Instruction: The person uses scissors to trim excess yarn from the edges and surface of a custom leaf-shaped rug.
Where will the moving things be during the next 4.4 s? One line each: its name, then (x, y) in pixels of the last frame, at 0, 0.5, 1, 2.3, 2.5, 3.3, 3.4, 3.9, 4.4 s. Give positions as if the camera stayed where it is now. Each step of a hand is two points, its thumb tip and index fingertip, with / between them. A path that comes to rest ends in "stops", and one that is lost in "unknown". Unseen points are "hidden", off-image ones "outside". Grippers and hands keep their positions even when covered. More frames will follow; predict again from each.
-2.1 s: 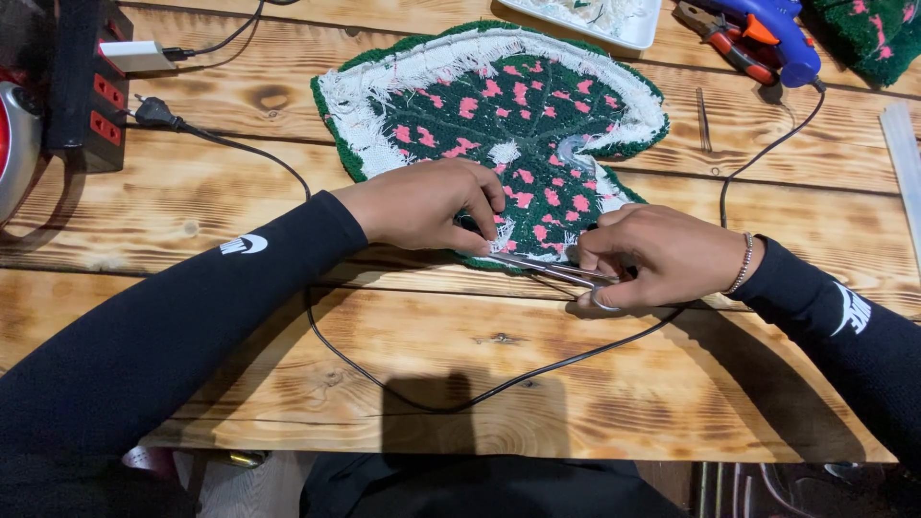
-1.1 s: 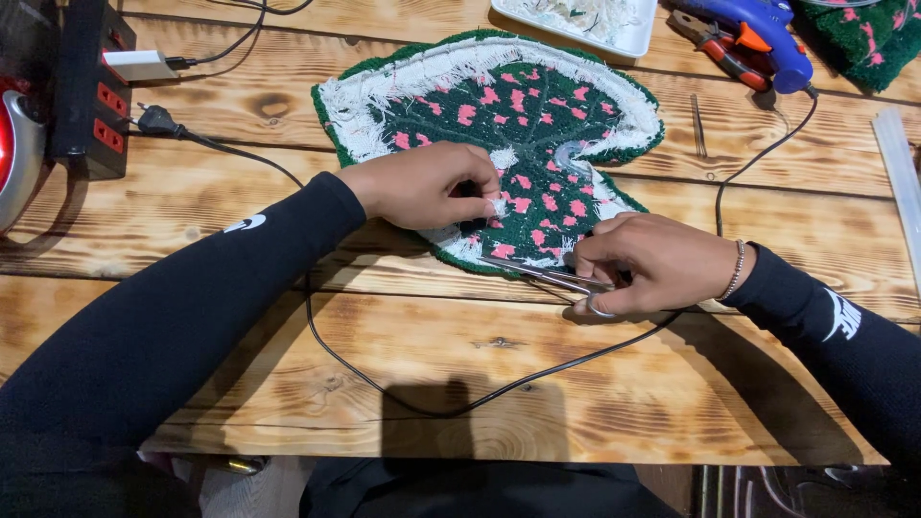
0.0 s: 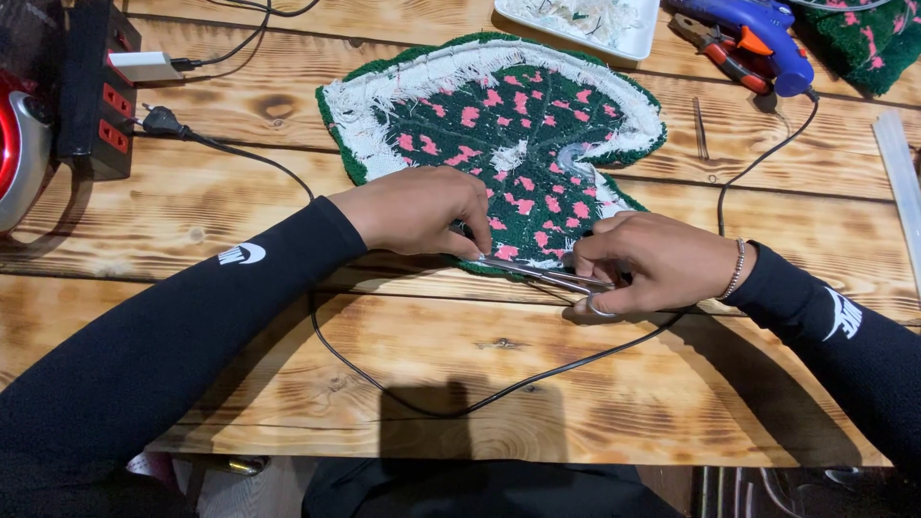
left hand: (474, 264)/(480, 253) (481, 250)/(474, 245) (482, 246)/(473, 242) (474, 246)/(469, 239) (467, 253)/(463, 244) (472, 247)/(464, 240) stops
right hand: (583, 315)/(597, 282) (588, 313)/(603, 284) (586, 308)/(613, 286) (573, 308)/(599, 281) (573, 308)/(599, 282) (570, 305)/(598, 283) (570, 301)/(597, 280) (564, 311)/(594, 284) (570, 309)/(600, 285)

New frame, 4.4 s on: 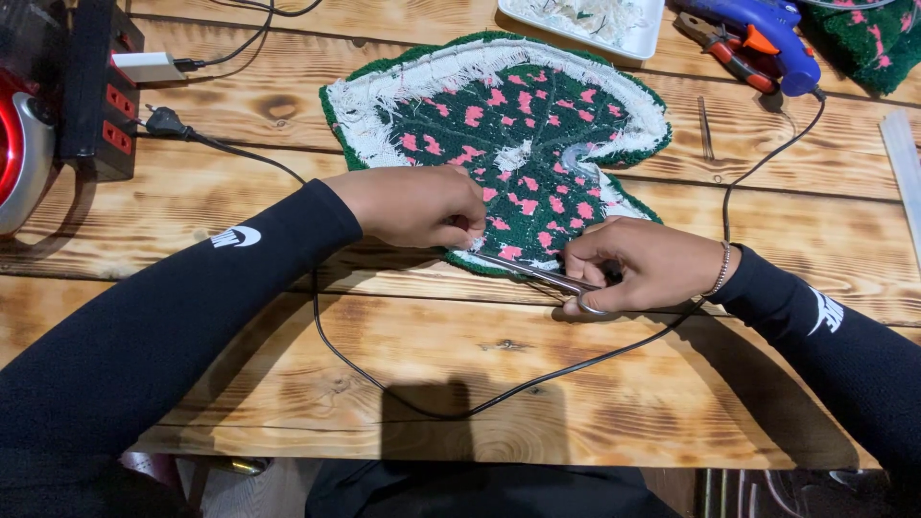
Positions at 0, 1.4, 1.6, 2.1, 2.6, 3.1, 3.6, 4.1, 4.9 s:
metal scissors: (550, 278) (621, 230) (611, 264) (607, 285) (605, 278) (610, 262) (610, 266) (607, 282) (608, 280)
left hand: (470, 247)/(464, 240) (524, 272)/(518, 265) (538, 258)/(521, 255) (539, 255)/(524, 250) (543, 250)/(524, 246) (518, 158)/(510, 159) (513, 265)/(516, 256) (519, 254)/(511, 254) (513, 254)/(513, 251)
right hand: (573, 311)/(603, 287) (643, 275)/(660, 253) (646, 306)/(658, 281) (644, 329)/(651, 296) (642, 315)/(640, 284) (649, 309)/(654, 273) (650, 313)/(664, 282) (643, 326)/(651, 293) (646, 323)/(653, 292)

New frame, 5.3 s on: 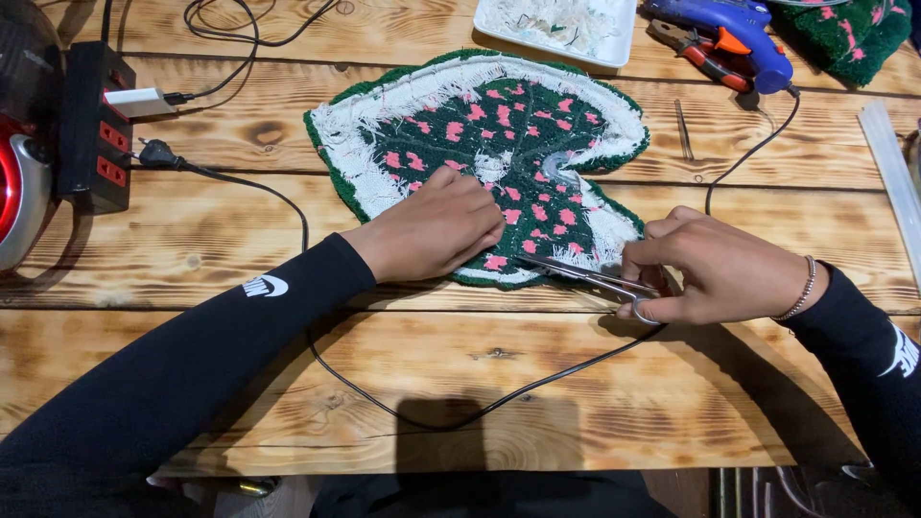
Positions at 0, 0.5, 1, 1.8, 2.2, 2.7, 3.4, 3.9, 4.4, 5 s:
metal scissors: (589, 276) (609, 238) (638, 185) (654, 167) (676, 146) (610, 268) (626, 291) (619, 291) (615, 293) (611, 292)
green and pink leaf-shaped rug with white border: (485, 163) (487, 162) (487, 162) (506, 158) (516, 158) (517, 157) (532, 166) stops
left hand: (496, 242)/(483, 237) (479, 159)/(470, 151) (481, 287)/(485, 242) (534, 286)/(530, 253) (494, 257)/(512, 237) (518, 253)/(505, 250) (523, 273)/(527, 268) (535, 274)/(542, 263) (533, 268)/(535, 262) (537, 266)/(530, 258)
right hand: (626, 318)/(632, 289) (633, 285)/(650, 261) (649, 238)/(674, 223) (662, 215)/(673, 205) (679, 194)/(702, 181) (643, 310)/(648, 285) (664, 330)/(660, 308) (654, 332)/(654, 306) (652, 333)/(652, 314) (646, 334)/(651, 312)

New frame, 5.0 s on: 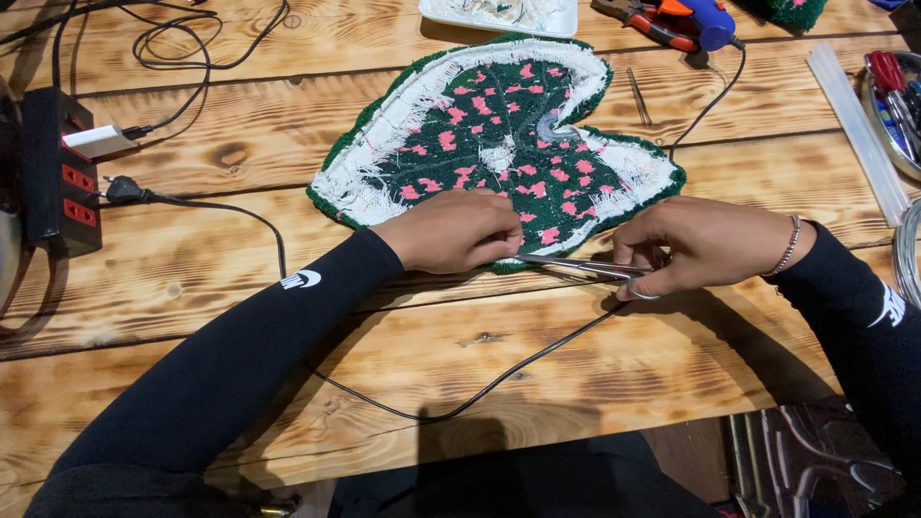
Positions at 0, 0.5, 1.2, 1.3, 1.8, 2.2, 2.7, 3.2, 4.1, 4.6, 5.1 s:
metal scissors: (586, 266) (584, 265) (584, 265) (583, 265) (582, 266) (580, 267) (579, 266) (574, 268) (569, 268) (567, 263) (561, 267)
left hand: (512, 251)/(505, 244) (515, 248)/(502, 243) (515, 246)/(503, 240) (510, 253)/(503, 247) (514, 249)/(501, 246) (510, 251)/(501, 244) (509, 252)/(498, 244) (507, 252)/(500, 244) (501, 254)/(487, 245) (498, 253)/(484, 245) (488, 257)/(478, 250)
right hand: (623, 301)/(626, 280) (615, 304)/(624, 282) (615, 303)/(638, 272) (615, 303)/(640, 272) (613, 305)/(625, 280) (611, 305)/(623, 280) (610, 302)/(624, 275) (602, 302)/(620, 275) (596, 303)/(609, 275) (604, 293)/(614, 268) (597, 299)/(609, 269)

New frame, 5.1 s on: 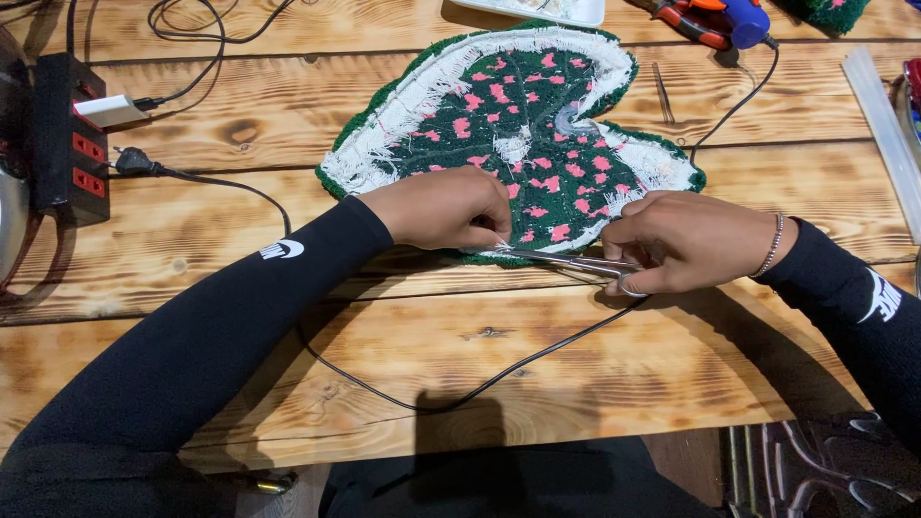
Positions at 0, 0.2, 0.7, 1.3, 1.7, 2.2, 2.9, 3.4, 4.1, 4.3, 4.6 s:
left hand: (502, 247)/(492, 240) (508, 244)/(492, 237) (507, 238)/(493, 233) (497, 250)/(489, 242) (497, 244)/(485, 237) (497, 248)/(495, 231) (496, 244)/(491, 230) (488, 234)/(510, 211) (483, 253)/(477, 245) (488, 244)/(475, 245) (482, 246)/(466, 245)

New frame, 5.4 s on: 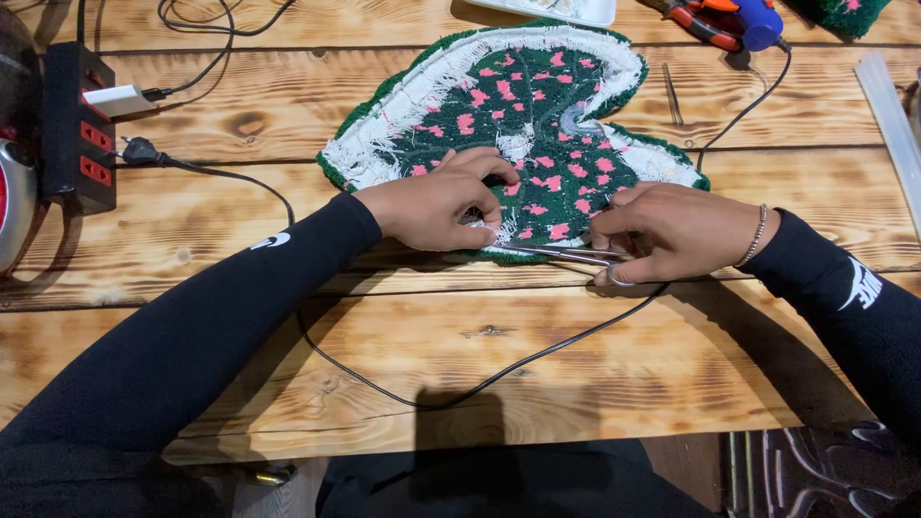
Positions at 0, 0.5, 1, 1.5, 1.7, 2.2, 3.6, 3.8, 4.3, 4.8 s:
left hand: (491, 243)/(483, 238) (492, 243)/(483, 236) (494, 243)/(484, 237) (490, 239)/(483, 234) (491, 238)/(482, 235) (512, 150)/(488, 150) (487, 237)/(482, 230) stops
right hand: (600, 290)/(614, 258) (599, 285)/(602, 250) (600, 277)/(588, 249) (599, 284)/(600, 252) (606, 281)/(598, 252) (601, 284)/(614, 253) (594, 296)/(610, 265) (592, 295)/(610, 265) (591, 294)/(614, 268) (590, 289)/(606, 272)

